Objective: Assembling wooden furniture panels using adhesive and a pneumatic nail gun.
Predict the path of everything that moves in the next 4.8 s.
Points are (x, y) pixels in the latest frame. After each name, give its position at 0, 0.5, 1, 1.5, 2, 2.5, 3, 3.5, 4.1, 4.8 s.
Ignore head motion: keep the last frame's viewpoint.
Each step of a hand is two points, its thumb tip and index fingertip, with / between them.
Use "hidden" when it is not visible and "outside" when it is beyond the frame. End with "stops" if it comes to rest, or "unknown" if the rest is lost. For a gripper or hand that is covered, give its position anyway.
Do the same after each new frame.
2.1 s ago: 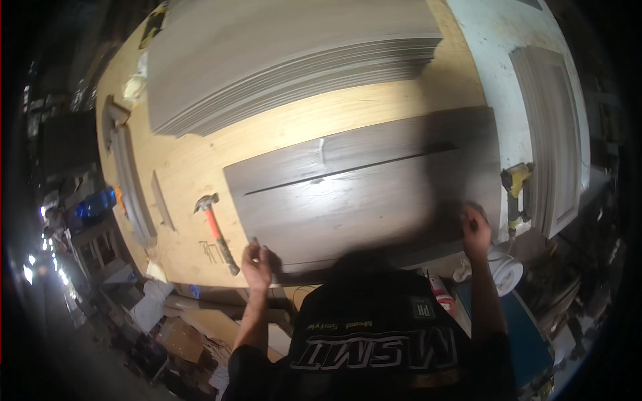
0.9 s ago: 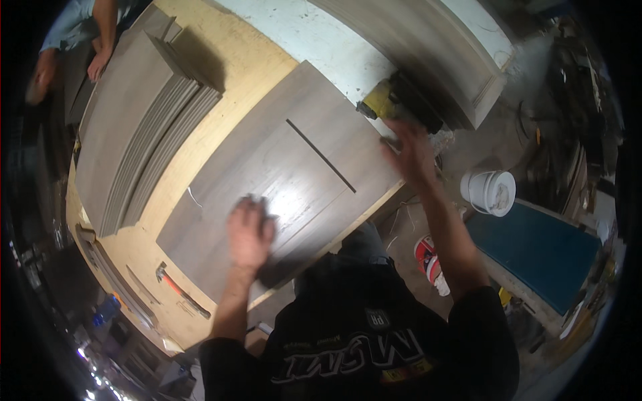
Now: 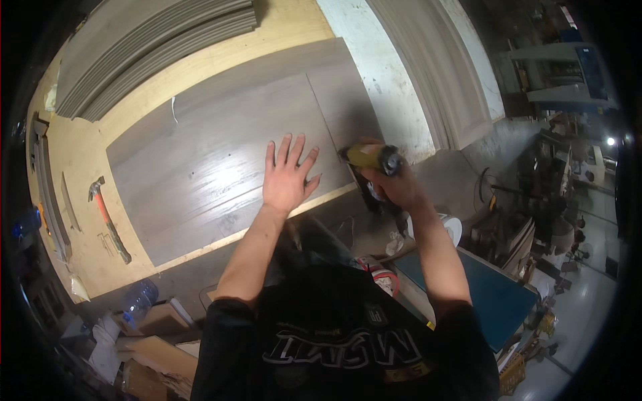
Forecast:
yellow pneumatic nail gun: (370, 163) (364, 162) (369, 184) (363, 178) (364, 214) (198, 247) (163, 248) (163, 250) (152, 245) (147, 244)
gray framed cabinet door: (236, 158) (236, 158) (236, 158) (236, 158) (236, 158) (236, 158) (232, 148) (234, 149) (234, 145) (233, 142)
right hand: (364, 176)/(361, 147) (357, 171)/(354, 143) (360, 194)/(361, 164) (353, 188)/(353, 158) (361, 230)/(363, 185) (211, 265)/(184, 234) (173, 262)/(159, 235) (172, 263)/(160, 236) (161, 258)/(151, 229) (158, 254)/(145, 231)

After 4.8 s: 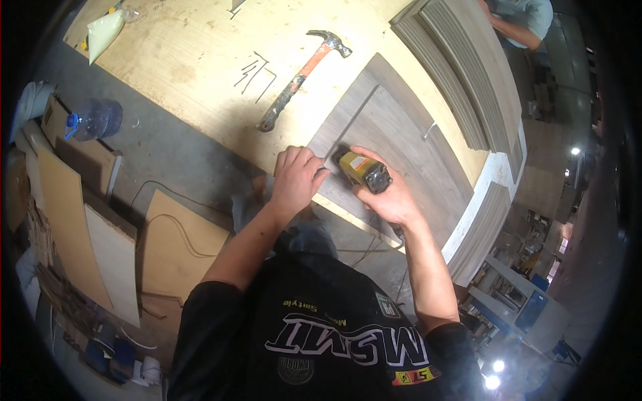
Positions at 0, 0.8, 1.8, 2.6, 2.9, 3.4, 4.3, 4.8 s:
yellow pneumatic nail gun: (362, 173) (421, 187) (402, 115) (410, 115) (420, 124) (418, 230) (466, 213) (467, 212)
gray framed cabinet door: (403, 170) (394, 177) (407, 184) (397, 188) (394, 184) (382, 181) (384, 194) (385, 193)
left hand: (326, 173)/(323, 164) (365, 100)/(359, 97) (366, 109)/(363, 103) (361, 112)/(358, 106) (358, 109)/(355, 100) (364, 93)/(365, 87) (445, 188)/(444, 185) (446, 188)/(445, 186)
right hand: (358, 191)/(353, 154) (418, 194)/(422, 166) (397, 115)/(396, 98) (407, 116)/(406, 100) (417, 126)/(418, 106) (413, 236)/(419, 217) (463, 218)/(466, 202) (464, 216)/(467, 201)

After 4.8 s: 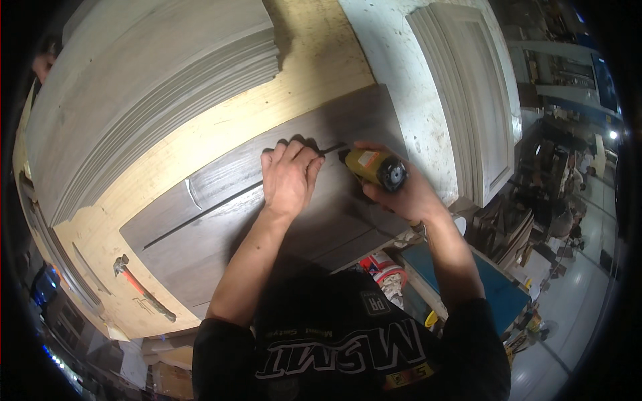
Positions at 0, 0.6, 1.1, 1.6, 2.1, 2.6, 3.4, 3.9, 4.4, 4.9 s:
yellow pneumatic nail gun: (374, 168) (386, 178) (381, 174) (422, 139) (415, 147) (415, 147) (409, 128) (373, 204) (266, 219) (280, 239)
gray framed cabinet door: (281, 227) (279, 227) (278, 226) (272, 214) (252, 215) (264, 264) (273, 220) (259, 230) (256, 237) (258, 231)
left hand: (319, 160)/(315, 159) (318, 160)/(314, 160) (316, 159)/(312, 159) (226, 211)/(210, 196) (149, 249)/(147, 248) (145, 322)/(154, 312) (222, 215)/(206, 203) (230, 210)/(223, 206) (221, 206)/(213, 205) (226, 203)/(211, 191)
right hand: (368, 190)/(362, 148) (379, 201)/(375, 159) (373, 196)/(370, 155) (396, 163)/(405, 138) (342, 170)/(345, 152) (402, 207)/(406, 185) (393, 142)/(415, 116) (366, 223)/(363, 176) (252, 238)/(241, 200) (263, 263)/(256, 218)

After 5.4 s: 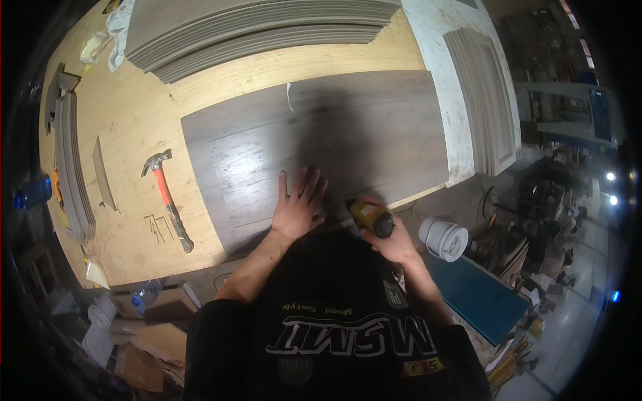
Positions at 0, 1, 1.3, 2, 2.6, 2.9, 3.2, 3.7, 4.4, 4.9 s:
yellow pneumatic nail gun: (372, 218) (364, 215) (423, 195) (436, 147) (440, 149) (328, 164) (248, 188) (246, 192) (444, 153) (454, 134)
left hand: (323, 217)/(324, 181) (324, 216)/(323, 179) (309, 218)/(306, 184) (213, 191)/(210, 199) (218, 193)/(214, 199) (234, 193)/(230, 191) (239, 200)/(232, 199) (244, 200)/(237, 203) (225, 201)/(220, 202) (196, 170)/(204, 181)
right hand: (362, 235)/(365, 203) (354, 231)/(359, 200) (414, 202)/(420, 173) (432, 153)/(431, 132) (435, 152)/(436, 128) (318, 178)/(311, 141) (241, 205)/(228, 177) (242, 211)/(232, 172) (435, 158)/(446, 133) (400, 130)/(401, 118)

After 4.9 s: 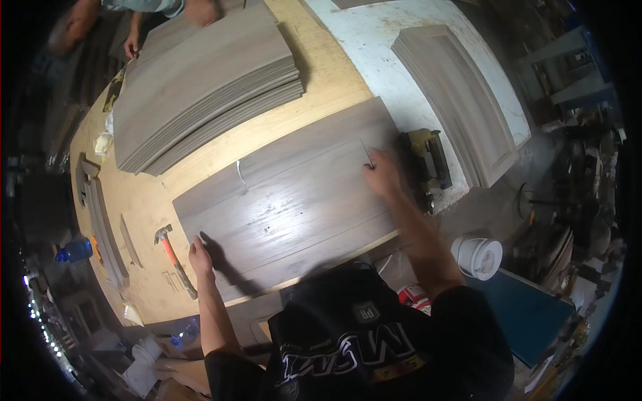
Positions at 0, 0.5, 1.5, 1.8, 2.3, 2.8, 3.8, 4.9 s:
gray framed cabinet door: (291, 211) (296, 226) (303, 235) (303, 251) (348, 211) (467, 113) (452, 97) (458, 91)
flat gray wood panel: (196, 75) (196, 75) (196, 75) (196, 75) (196, 75) (196, 75) (196, 75) (183, 84)
left hand: (195, 237)/(205, 244) (168, 285)/(179, 269) (240, 297)/(234, 290) (221, 302)/(220, 294) (241, 243)/(249, 233) (457, 113)/(455, 118) (372, 208)/(374, 213) (263, 288)/(265, 285)
right hand: (368, 168)/(369, 154) (403, 179)/(403, 168) (396, 223)/(396, 215) (387, 246)/(384, 235) (427, 251)/(417, 249) (503, 192)/(499, 184) (490, 165)/(506, 166) (204, 119)/(193, 88)

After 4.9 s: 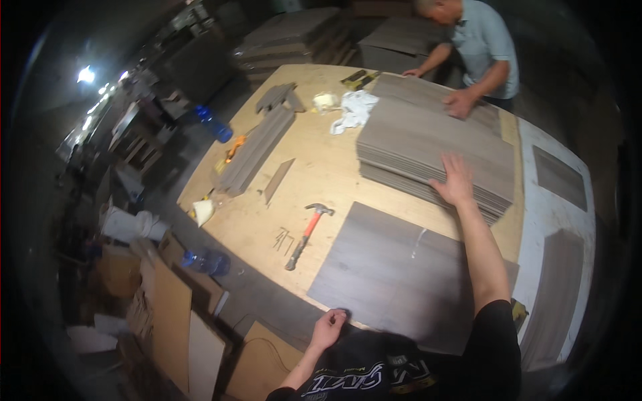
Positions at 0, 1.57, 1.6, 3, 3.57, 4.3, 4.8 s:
flat gray wood panel: (436, 145) (386, 288) (382, 288) (365, 278) stops
long mitered wood strip: hidden hidden hidden (277, 184) (302, 195) (325, 199) (323, 195)
long mitered wood strip: hidden hidden hidden (275, 189) (297, 206) (305, 201) (308, 197)
long mitered wood strip: hidden hidden hidden (289, 175) (289, 175) (281, 175) (305, 200)
left hand: (344, 315)/(343, 313) (326, 272)/(327, 264) (315, 266)/(317, 259) (245, 227)/(244, 219) (259, 202)/(258, 185) (253, 203)/(254, 191) (276, 237)/(280, 219)
right hand: (434, 182)/(443, 156) (424, 314)/(442, 303) (421, 310)/(437, 300) (266, 217)/(274, 219) (281, 241)/(300, 231) (297, 239)/(318, 234) (290, 233)/(303, 224)

